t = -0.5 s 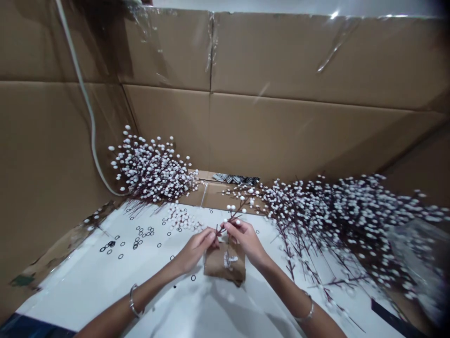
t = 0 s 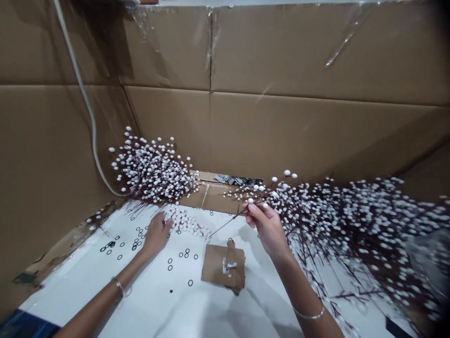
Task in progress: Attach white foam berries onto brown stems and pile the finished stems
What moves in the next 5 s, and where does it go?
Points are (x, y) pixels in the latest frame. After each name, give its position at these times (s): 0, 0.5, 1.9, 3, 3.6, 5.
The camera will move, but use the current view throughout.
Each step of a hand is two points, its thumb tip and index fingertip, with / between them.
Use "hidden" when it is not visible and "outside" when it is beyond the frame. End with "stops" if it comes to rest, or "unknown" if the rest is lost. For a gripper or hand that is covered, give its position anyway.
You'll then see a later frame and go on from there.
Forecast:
brown stem with white berries: (253, 204) (265, 203) (280, 199) (304, 195) (320, 197) (298, 194)
heap of loose white foam berries: (186, 223) (188, 225) (193, 224) (203, 226) (209, 228) (210, 228)
left hand: (169, 220)/(164, 213) (171, 206)/(169, 204) (178, 206)/(183, 206) (186, 209)/(190, 205) (192, 212)/(194, 208) (204, 199)/(205, 199)
right hand: (250, 206)/(245, 207) (261, 205)/(257, 207) (273, 202)/(270, 203) (291, 200)/(286, 200) (304, 200)/(297, 199) (287, 200)/(283, 200)

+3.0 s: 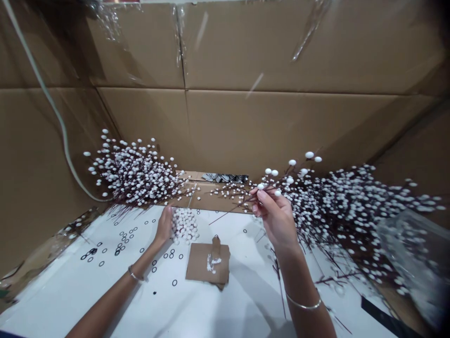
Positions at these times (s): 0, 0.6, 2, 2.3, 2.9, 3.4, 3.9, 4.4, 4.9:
brown stem with white berries: (271, 186) (284, 187) (266, 186) (273, 183) (290, 180) (247, 187) (208, 155) (184, 130) (202, 139)
cardboard glue applicator strip: (216, 249) (216, 249) (216, 249) (216, 249) (216, 249) (216, 249) (216, 249) (218, 243) (235, 183)
left hand: (169, 209)/(175, 205) (177, 212)/(180, 208) (189, 199)/(191, 198) (184, 193)/(184, 189) (179, 190)/(179, 185) (202, 208)/(211, 207) (195, 192)/(203, 195) (178, 180)/(187, 180) (193, 181)/(201, 183)
right hand: (259, 192)/(255, 192) (270, 191)/(266, 190) (255, 192)/(253, 192) (262, 190)/(260, 189) (277, 187)/(274, 187) (239, 194)/(236, 195) (215, 217)/(213, 210) (213, 234)/(219, 237) (240, 177)/(238, 180)

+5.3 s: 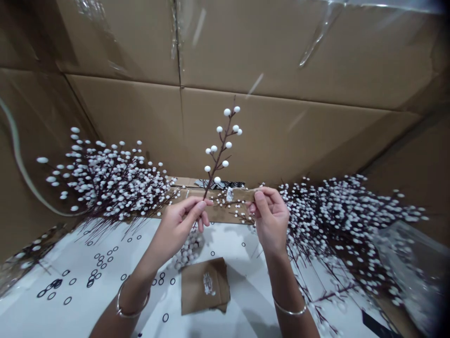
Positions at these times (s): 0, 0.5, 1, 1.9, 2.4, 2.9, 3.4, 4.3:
brown stem with white berries: (219, 155) (229, 159) (231, 161) (231, 162) (234, 164) (233, 162) (232, 168) (241, 173)
cardboard glue applicator strip: (241, 195) (243, 195) (241, 196) (242, 196) (243, 195) (243, 196) (267, 188) (269, 184)
left hand: (205, 204)/(211, 206) (212, 207)/(213, 212) (212, 208)/(213, 212) (211, 207)/(213, 212) (213, 209)/(214, 213) (211, 208)/(213, 211) (212, 209)/(213, 212) (215, 212)/(216, 216)
right hand: (257, 193)/(257, 192) (260, 200)/(263, 196) (258, 202)/(260, 196) (259, 202)/(261, 196) (260, 201)/(262, 196) (259, 202)/(261, 196) (285, 198)/(290, 197) (280, 197)/(289, 194)

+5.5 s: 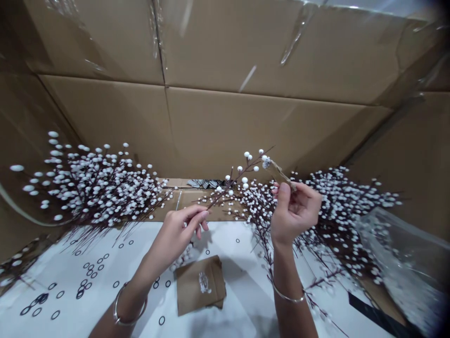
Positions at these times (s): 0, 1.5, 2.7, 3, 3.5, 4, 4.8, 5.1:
brown stem with white berries: (234, 180) (234, 181) (242, 192) (243, 192) (244, 191) (238, 187) (226, 176) (223, 176)
cardboard glue applicator strip: (277, 171) (281, 171) (301, 169) (301, 169) (299, 169) (294, 170) (209, 251) (202, 266)
left hand: (208, 213)/(210, 219) (206, 214)/(209, 217) (211, 219)/(213, 226) (211, 219)/(213, 225) (211, 219)/(214, 225) (208, 216)/(211, 222) (194, 208)/(197, 211) (192, 206)/(196, 210)
right hand: (283, 186)/(293, 185) (287, 185)/(296, 184) (310, 181)/(318, 184) (309, 181)/(316, 184) (308, 180)/(315, 184) (303, 180)/(311, 183) (210, 237)/(204, 239) (203, 251)/(198, 252)

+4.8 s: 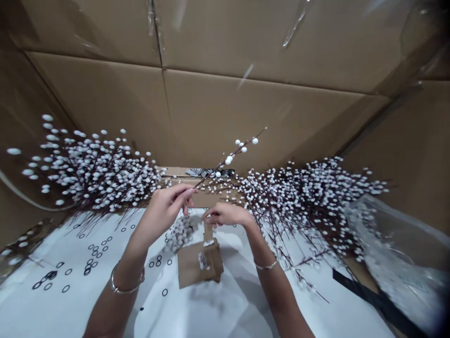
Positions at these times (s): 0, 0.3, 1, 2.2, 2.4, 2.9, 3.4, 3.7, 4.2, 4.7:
brown stem with white berries: (225, 161) (221, 161) (240, 157) (227, 154) (227, 152) (210, 164) (210, 162) (209, 161) (208, 155) (210, 153)
cardboard glue applicator strip: (208, 231) (201, 244) stops
left hand: (194, 191)/(197, 195) (192, 189)/(196, 194) (199, 194)/(200, 201) (207, 195)/(207, 186) (205, 191)/(203, 183) (202, 187)/(200, 182) (203, 188)/(201, 183) (204, 191)/(201, 185) (204, 192)/(201, 187) (203, 191)/(200, 181)
right hand: (209, 220)/(202, 222) (202, 234)/(197, 234) (227, 180)/(222, 180) (220, 184)/(214, 187) (222, 184)/(216, 188) (213, 191)/(209, 195) (212, 193)/(211, 195) (212, 194)/(210, 196) (211, 195)/(210, 196) (211, 191)/(210, 194)

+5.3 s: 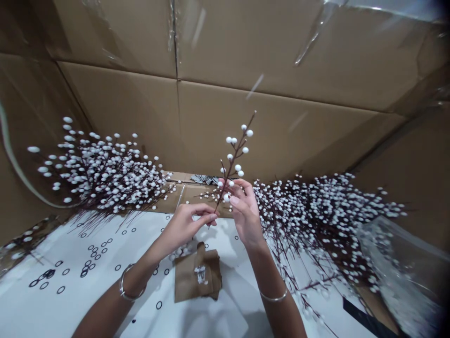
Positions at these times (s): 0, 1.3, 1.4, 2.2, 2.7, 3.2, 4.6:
brown stem with white berries: (231, 167) (249, 179) (241, 183) (221, 190) (219, 190) stops
white foam berry: hidden (204, 206) (203, 196) (205, 194) (207, 195) stops
left hand: (218, 216)/(219, 220) (203, 209)/(204, 207) (204, 200)/(204, 196) (204, 197)/(202, 190) (207, 200)/(204, 193) (208, 201)/(206, 194) (207, 204)/(208, 198)
right hand: (230, 198)/(234, 184) (239, 190)/(239, 190) (232, 192)/(231, 191) (215, 201)/(220, 205) (215, 200)/(221, 206) (215, 202)/(219, 204) (213, 202)/(215, 202)

